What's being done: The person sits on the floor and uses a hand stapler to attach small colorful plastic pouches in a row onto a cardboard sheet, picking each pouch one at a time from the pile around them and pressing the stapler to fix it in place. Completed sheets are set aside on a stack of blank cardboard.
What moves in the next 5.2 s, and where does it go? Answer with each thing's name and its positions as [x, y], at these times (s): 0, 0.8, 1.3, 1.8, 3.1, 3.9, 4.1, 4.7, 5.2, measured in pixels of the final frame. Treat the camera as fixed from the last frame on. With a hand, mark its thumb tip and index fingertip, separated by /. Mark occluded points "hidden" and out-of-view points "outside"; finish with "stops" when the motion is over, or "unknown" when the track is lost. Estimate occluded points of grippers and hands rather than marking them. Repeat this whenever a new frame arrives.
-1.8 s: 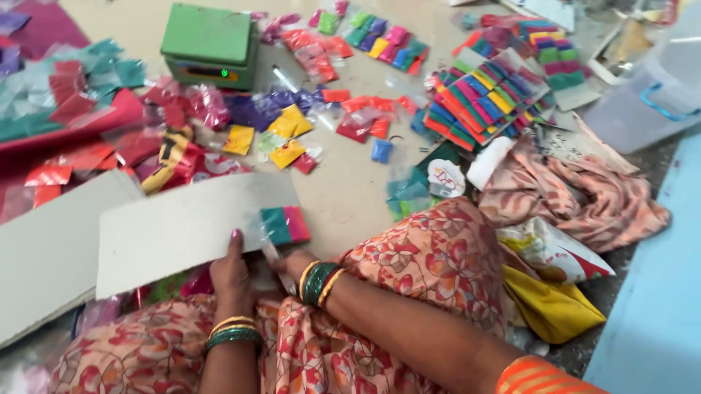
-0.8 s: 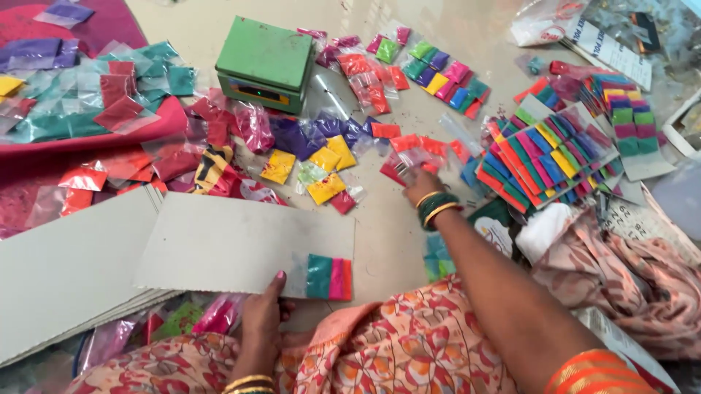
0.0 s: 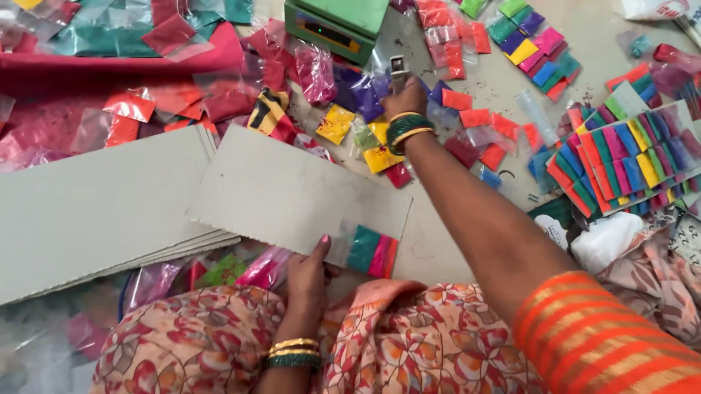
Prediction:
grey cardboard sheet with a row of pouches: [301, 204] [304, 198] [305, 190] [294, 219] [305, 198] [295, 203] [302, 210] [302, 224] [306, 212]
metal hand stapler: [399, 72] [328, 223] [344, 217] [371, 305] [353, 266] [348, 278] [349, 285] [401, 298] [480, 178]
purple pouch: [380, 90] [350, 252] [352, 252] [343, 242] [364, 237] [359, 243] [360, 250] [347, 258] [351, 243]
left hand: [325, 237]/[332, 263] [311, 226]/[332, 245] [334, 231]/[334, 243] [328, 239]/[332, 244] [343, 242]/[338, 234] [352, 244]/[346, 240] [352, 248]/[345, 245] [321, 248]/[322, 241] [323, 236]/[331, 238]
right hand: [384, 96]/[395, 85] [344, 226]/[331, 218] [362, 218]/[347, 205] [367, 288]/[353, 291] [354, 249]/[348, 249] [351, 255]/[344, 250] [351, 258]/[340, 261] [386, 310]/[392, 312] [452, 188]/[459, 188]

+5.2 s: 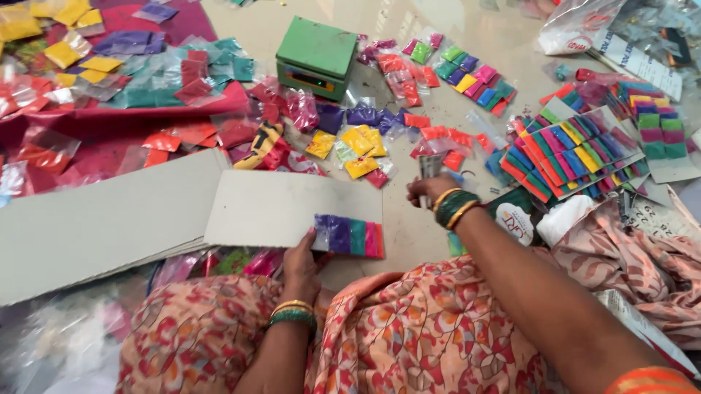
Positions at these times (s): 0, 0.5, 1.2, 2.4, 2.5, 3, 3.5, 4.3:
grey cardboard sheet with a row of pouches: [296, 211] [318, 210] [306, 203] [323, 189] [323, 188] [325, 185] [327, 190] [324, 201]
metal hand stapler: [428, 175] [368, 139] [382, 192] [374, 262] [369, 256] [355, 244] [347, 247] [342, 259]
purple pouch: [333, 233] [352, 242] [351, 225] [368, 216] [367, 217] [371, 216] [374, 216] [372, 227]
yellow pouch: [357, 141] [353, 138] [354, 195] [352, 214] [352, 214] [355, 212] [357, 212] [355, 225]
left hand: [310, 229]/[317, 232] [329, 237]/[334, 245] [326, 226]/[334, 232] [334, 217]/[333, 221] [334, 217]/[333, 220] [335, 216]/[336, 219] [336, 219]/[332, 216] [339, 223]/[331, 219]
right hand: [409, 185]/[414, 185] [361, 147]/[375, 138] [363, 203]/[366, 198] [366, 252]/[365, 258] [362, 249]/[358, 253] [352, 226]/[342, 233] [347, 224]/[342, 228] [343, 235]/[336, 240]

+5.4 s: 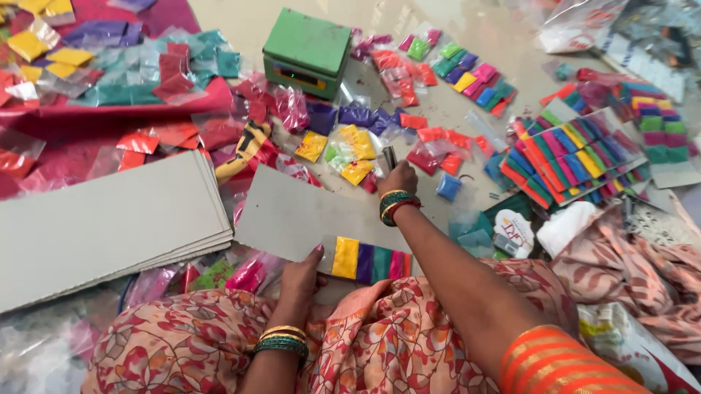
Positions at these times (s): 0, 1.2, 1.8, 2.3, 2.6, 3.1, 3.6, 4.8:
grey cardboard sheet with a row of pouches: [323, 224] [310, 218] [310, 214] [314, 216] [326, 210] [311, 197] [324, 206] [332, 202]
metal hand stapler: [390, 160] [335, 228] [338, 208] [336, 207] [371, 264] [339, 275] [332, 263] [333, 263]
purple pouch: [365, 263] [359, 270] [360, 262] [362, 263] [361, 249] [361, 225] [374, 234] [380, 223]
yellow pouch: [345, 257] [343, 262] [346, 254] [346, 253] [347, 246] [345, 223] [358, 232] [365, 224]
dark red pouch: [370, 183] [322, 253] [329, 243] [327, 247] [327, 243] [323, 225] [337, 231] [347, 218]
left hand: [320, 248]/[321, 259] [298, 229]/[308, 245] [310, 239]/[309, 246] [307, 239]/[306, 245] [311, 239]/[308, 241] [307, 228]/[309, 228] [316, 235]/[313, 232] [328, 223]/[319, 220]
right hand: [377, 178]/[398, 168] [341, 238]/[341, 223] [337, 228]/[339, 209] [337, 223]/[342, 202] [360, 256]/[361, 255] [340, 260]/[337, 268] [332, 245]/[328, 253] [333, 240]/[326, 242]

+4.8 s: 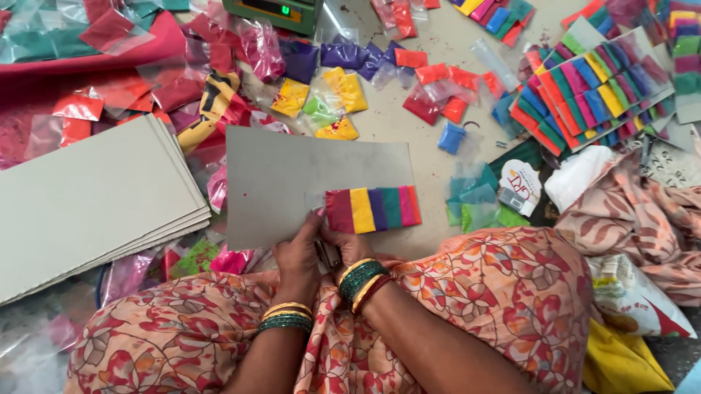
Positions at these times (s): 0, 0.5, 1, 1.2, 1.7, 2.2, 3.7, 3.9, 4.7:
grey cardboard sheet with a row of pouches: [321, 186] [322, 193] [345, 195] [341, 161] [519, 152] [397, 132] [352, 171] [346, 180] [353, 172]
metal hand stapler: [326, 250] [346, 259] [410, 251] [389, 264] [503, 246] [378, 249] hidden hidden hidden
purple pouch: [378, 209] [371, 227] [395, 291] [426, 374] hidden hidden [405, 188] [400, 190] [411, 191]
yellow pouch: [361, 210] [354, 224] [378, 279] [410, 356] [448, 375] [403, 301] [389, 191] [382, 194] [393, 191]
dark red pouch: [340, 210] [335, 221] [382, 311] [372, 337] [441, 342] [390, 275] [368, 193] [363, 198] [373, 191]
left hand: [318, 212]/[308, 207] [306, 217]/[308, 218] [346, 282]/[342, 261] [288, 325]/[299, 257] [445, 278]/[430, 254] [372, 224]/[368, 214] [336, 195]/[348, 200] [340, 199]/[348, 209] [350, 195]/[351, 198]
right hand: [326, 224]/[318, 226] [335, 266]/[334, 270] [409, 258]/[403, 233] [408, 263]/[399, 253] [473, 255]/[469, 245] [397, 258]/[393, 249] [367, 293]/[386, 261] [381, 306]/[385, 279] [360, 289]/[377, 250]

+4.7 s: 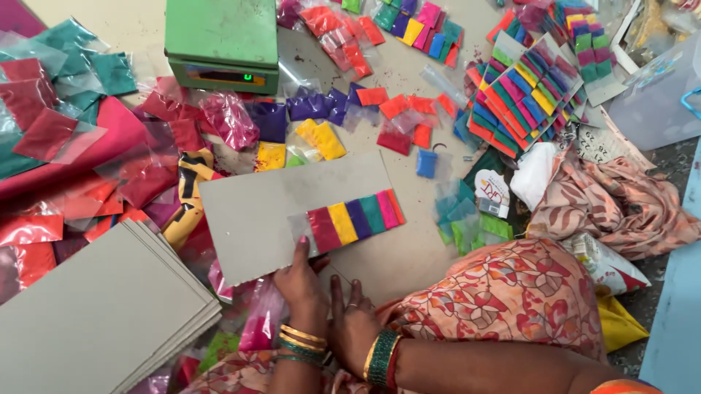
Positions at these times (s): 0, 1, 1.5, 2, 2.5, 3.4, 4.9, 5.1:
grey cardboard sheet with a row of pouches: [298, 216] [290, 213] [288, 211] [296, 206] [303, 208] [312, 203] [317, 201] [321, 199]
metal hand stapler: hidden [488, 196] [456, 240] [456, 146] [386, 177] [333, 218] [334, 210] [325, 236]
light green pouch: [466, 233] [466, 233] [461, 202] [457, 173] [388, 203] [319, 225] [321, 230] [317, 223]
left hand: [302, 239]/[303, 240] [283, 238]/[286, 240] [287, 235]/[290, 239] [292, 231]/[295, 235] [298, 234]/[299, 236] [310, 241]/[307, 239] [301, 242]/[302, 245] [302, 241]/[302, 243]
right hand: [335, 324]/[341, 281] [479, 222]/[470, 210] [459, 244]/[453, 228] [459, 165]/[462, 154] [389, 194]/[397, 183] [319, 243]/[327, 230] [328, 238]/[331, 209] [329, 248]/[322, 224]

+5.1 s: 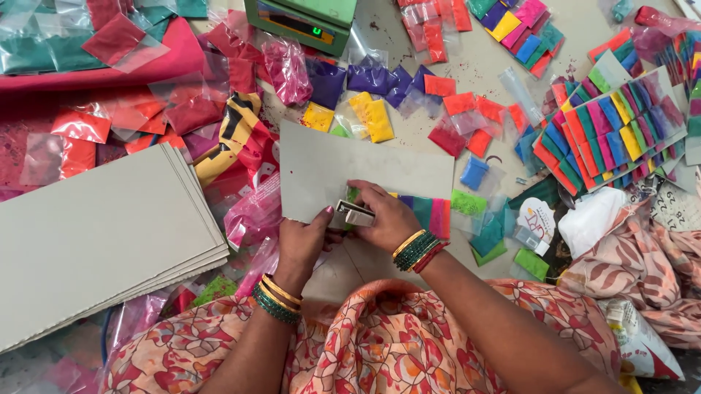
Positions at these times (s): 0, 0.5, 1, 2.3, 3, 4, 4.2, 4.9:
metal hand stapler: [355, 214] [354, 211] [375, 187] [357, 207] [358, 204] [359, 247] [360, 241] [367, 234]
purple pouch: hidden [406, 208] hidden [405, 204] [406, 204] [402, 212] [407, 217] [428, 202]
yellow pouch: hidden [391, 197] hidden hidden hidden [389, 206] [394, 213] [415, 203]
dark red pouch: hidden hidden hidden hidden hidden [377, 202] [381, 209] [404, 204]
light green pouch: [352, 198] [351, 197] [358, 202] [351, 214] [352, 211] [363, 194] [368, 201] [389, 204]
left hand: [330, 210]/[330, 212] [331, 209]/[332, 211] [331, 212]/[332, 214] [330, 207]/[325, 209] [328, 204]/[328, 207] [339, 200]/[340, 204] [344, 208]/[343, 209] [363, 215]/[349, 202]
right hand: [354, 227]/[356, 201] [354, 225]/[352, 190] [362, 200]/[373, 187] [355, 226]/[349, 187] [354, 225]/[348, 187] [364, 229]/[344, 228] [364, 221]/[352, 223] [371, 219]/[366, 219]

